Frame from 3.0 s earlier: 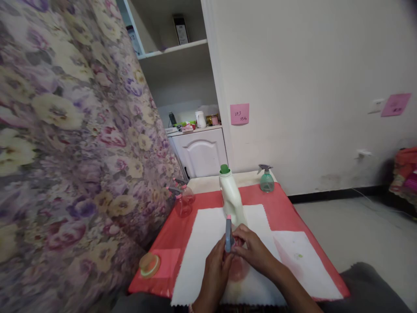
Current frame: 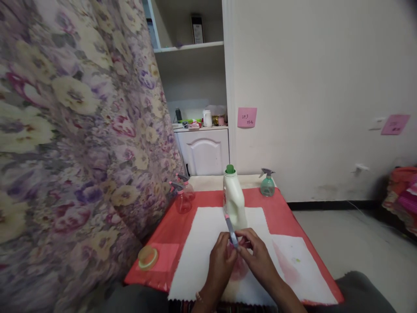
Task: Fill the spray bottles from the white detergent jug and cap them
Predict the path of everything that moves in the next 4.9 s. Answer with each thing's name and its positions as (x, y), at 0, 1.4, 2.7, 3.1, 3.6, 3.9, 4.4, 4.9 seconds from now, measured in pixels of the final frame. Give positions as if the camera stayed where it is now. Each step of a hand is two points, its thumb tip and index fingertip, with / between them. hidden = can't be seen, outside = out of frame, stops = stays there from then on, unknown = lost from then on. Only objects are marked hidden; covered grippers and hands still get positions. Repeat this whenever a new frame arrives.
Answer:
left hand: (234, 249)/(239, 241) (235, 251)/(233, 236) (236, 229)/(235, 235) stops
right hand: (240, 246)/(234, 235) (237, 247)/(232, 241) (235, 243)/(233, 237) stops

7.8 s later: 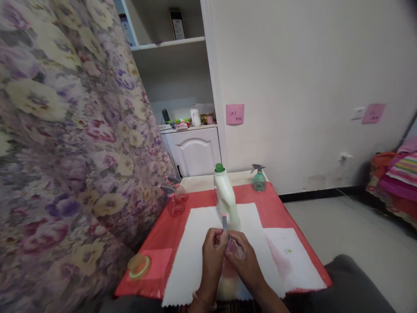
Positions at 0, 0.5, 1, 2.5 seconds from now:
pink translucent spray bottle: (229, 263) (230, 263) (229, 258) (233, 255)
left hand: (227, 232)/(225, 237) (226, 231)/(226, 237) (217, 233)/(223, 235) (209, 252)/(209, 240)
right hand: (227, 249)/(227, 237) (227, 243)/(225, 237) (228, 266)/(233, 236) (230, 269)/(241, 237)

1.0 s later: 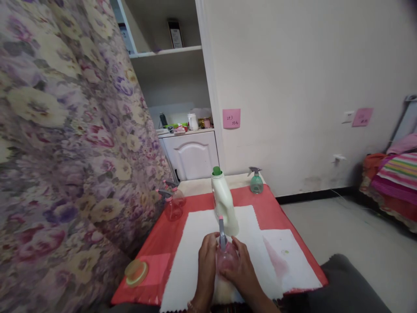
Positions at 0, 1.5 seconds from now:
left hand: (215, 236)/(221, 237) (208, 255)/(207, 244)

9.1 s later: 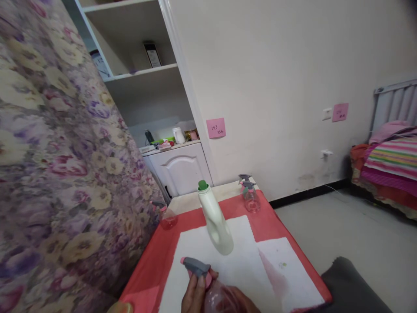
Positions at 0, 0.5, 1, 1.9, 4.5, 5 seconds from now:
pink translucent spray bottle: hidden (219, 301) (222, 303) (223, 309) hidden (206, 306)
grey and pink spray head: hidden (196, 271) (201, 268) (208, 263) hidden (191, 262)

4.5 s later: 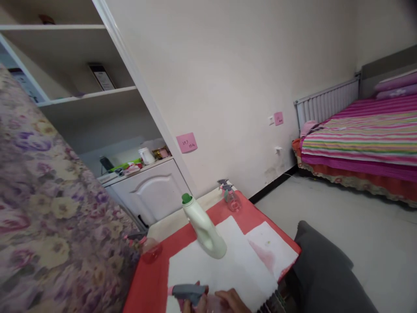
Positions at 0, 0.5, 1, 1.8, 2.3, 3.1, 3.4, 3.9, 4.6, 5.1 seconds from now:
pink translucent spray bottle: hidden (216, 306) (217, 299) (213, 300) (211, 301) (212, 304) (211, 303) (211, 304) (214, 300) (215, 297)
grey and pink spray head: hidden (194, 272) (198, 271) (201, 271) (202, 272) (201, 270) (203, 269) (206, 265) (204, 253) (209, 235)

